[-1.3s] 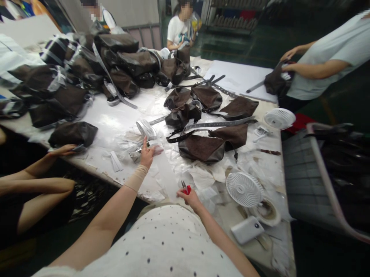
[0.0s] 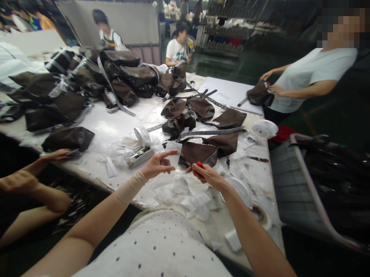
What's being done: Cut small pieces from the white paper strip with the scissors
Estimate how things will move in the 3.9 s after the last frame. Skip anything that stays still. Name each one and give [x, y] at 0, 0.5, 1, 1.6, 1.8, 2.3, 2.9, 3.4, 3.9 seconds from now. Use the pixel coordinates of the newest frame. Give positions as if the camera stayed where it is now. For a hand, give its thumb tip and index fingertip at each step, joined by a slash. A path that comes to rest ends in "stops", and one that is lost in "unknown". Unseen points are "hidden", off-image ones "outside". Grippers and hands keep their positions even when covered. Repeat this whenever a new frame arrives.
red-handled scissors: [197, 167] [191, 164] [189, 161] [187, 161] [186, 160] [184, 160] [189, 159] [197, 150] [196, 146]
white paper strip: [171, 158] [174, 157] [176, 156] [179, 154] [178, 154] [180, 155] [175, 149] [178, 158] [179, 156]
left hand: [175, 169]/[178, 150] [177, 170]/[180, 148] [179, 170]/[181, 148] [182, 172]/[184, 150] [183, 172]/[184, 151] [183, 175]/[185, 152] [179, 165]/[180, 145] [180, 168]/[183, 155] [179, 166]/[182, 154]
right hand: [193, 164]/[188, 172] [186, 164]/[184, 172] [183, 162]/[182, 171] [180, 163]/[187, 170] [179, 163]/[188, 169] [176, 164]/[185, 170] [178, 163]/[181, 165] [186, 150]/[188, 153] [189, 145]/[189, 150]

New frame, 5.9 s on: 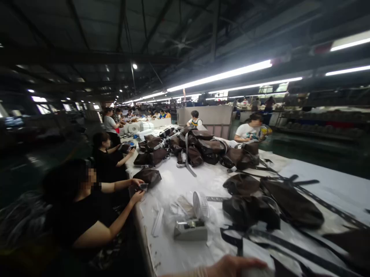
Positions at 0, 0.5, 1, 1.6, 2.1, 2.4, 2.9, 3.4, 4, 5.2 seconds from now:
white paper strip: hidden [250, 253] outside outside outside [256, 268] outside outside [259, 276] outside

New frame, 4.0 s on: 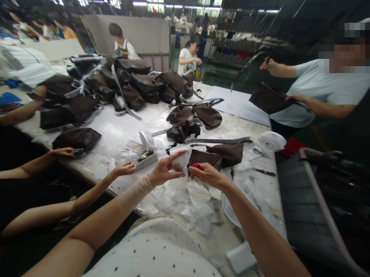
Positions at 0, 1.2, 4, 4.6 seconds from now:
red-handled scissors: [197, 167] [190, 166] hidden [197, 196]
left hand: [185, 176]/[185, 150] [188, 180]/[190, 153] [167, 164]/[167, 164] [175, 162]/[174, 164]

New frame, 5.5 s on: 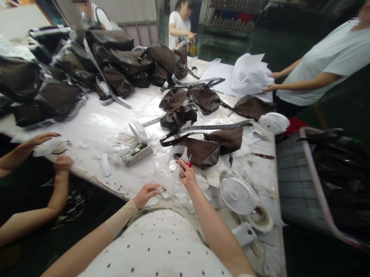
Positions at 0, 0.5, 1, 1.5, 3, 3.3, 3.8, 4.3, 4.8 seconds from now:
red-handled scissors: [190, 162] [176, 185] [188, 177] [190, 204] [263, 137] [199, 159] [205, 164] [205, 160] [207, 156]
long white paper strip: hidden hidden [173, 192] [179, 195] [213, 169] [180, 172] [185, 163] [184, 172] [183, 172]
left hand: [161, 190]/[165, 191] [176, 169]/[176, 172] [162, 173]/[163, 172] [182, 181]/[182, 182] [162, 176]/[164, 172] [186, 173]/[190, 167] [189, 172]/[189, 171] [186, 170]/[177, 158] [189, 163]/[190, 161]
right hand: [180, 159]/[178, 160] [169, 187]/[170, 189] [186, 171]/[185, 176] [184, 199]/[186, 203] [247, 130]/[241, 131] [188, 156]/[188, 157] [197, 160]/[193, 164] [190, 157]/[190, 155] [192, 156]/[196, 152]

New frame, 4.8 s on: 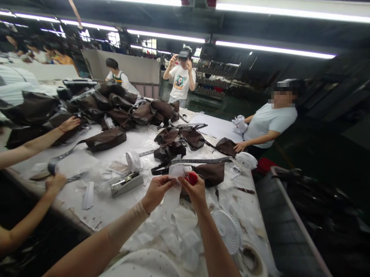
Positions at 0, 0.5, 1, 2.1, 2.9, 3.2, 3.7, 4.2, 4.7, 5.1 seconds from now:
red-handled scissors: [191, 177] [197, 171] [193, 169] [213, 165] [199, 165] [196, 163] [197, 153] [197, 161] [192, 160] [191, 159]
long white paper strip: [173, 189] [170, 185] [173, 192] [164, 182] [171, 185] [172, 187] [173, 183] [158, 171] [159, 176] [162, 180]
left hand: [178, 181]/[179, 181] [175, 177]/[177, 177] [176, 179]/[180, 180] [162, 158]/[166, 158] [177, 167]/[179, 167] [177, 171]/[179, 165] [180, 174]/[182, 161] [168, 156]/[170, 138] [173, 162]/[176, 142] [174, 166]/[178, 144]
right hand: [180, 176]/[183, 175] [187, 171]/[187, 170] [179, 171]/[183, 174] [200, 160]/[204, 163] [187, 160]/[189, 156] [182, 162]/[183, 165] [183, 153]/[183, 155] [193, 152]/[186, 158] [188, 155]/[182, 161] [187, 157]/[181, 165]

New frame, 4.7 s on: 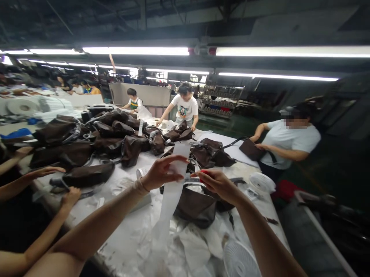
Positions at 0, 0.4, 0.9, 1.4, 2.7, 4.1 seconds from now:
red-handled scissors: [201, 177] [201, 176] [199, 177] [200, 176] [197, 173] [219, 173]
long white paper strip: [172, 191] [174, 195] [175, 196] [175, 197] [178, 197] [182, 200]
left hand: [184, 178]/[186, 160] [185, 182]/[189, 162] [188, 183]/[191, 164] [188, 184]/[192, 165] [192, 187]/[197, 167] [190, 191]/[190, 184]
right hand: [198, 172]/[192, 179] [196, 174]/[191, 182] [196, 173]/[190, 183] [195, 175]/[191, 185] [189, 178]/[198, 187] [201, 172]/[202, 174]

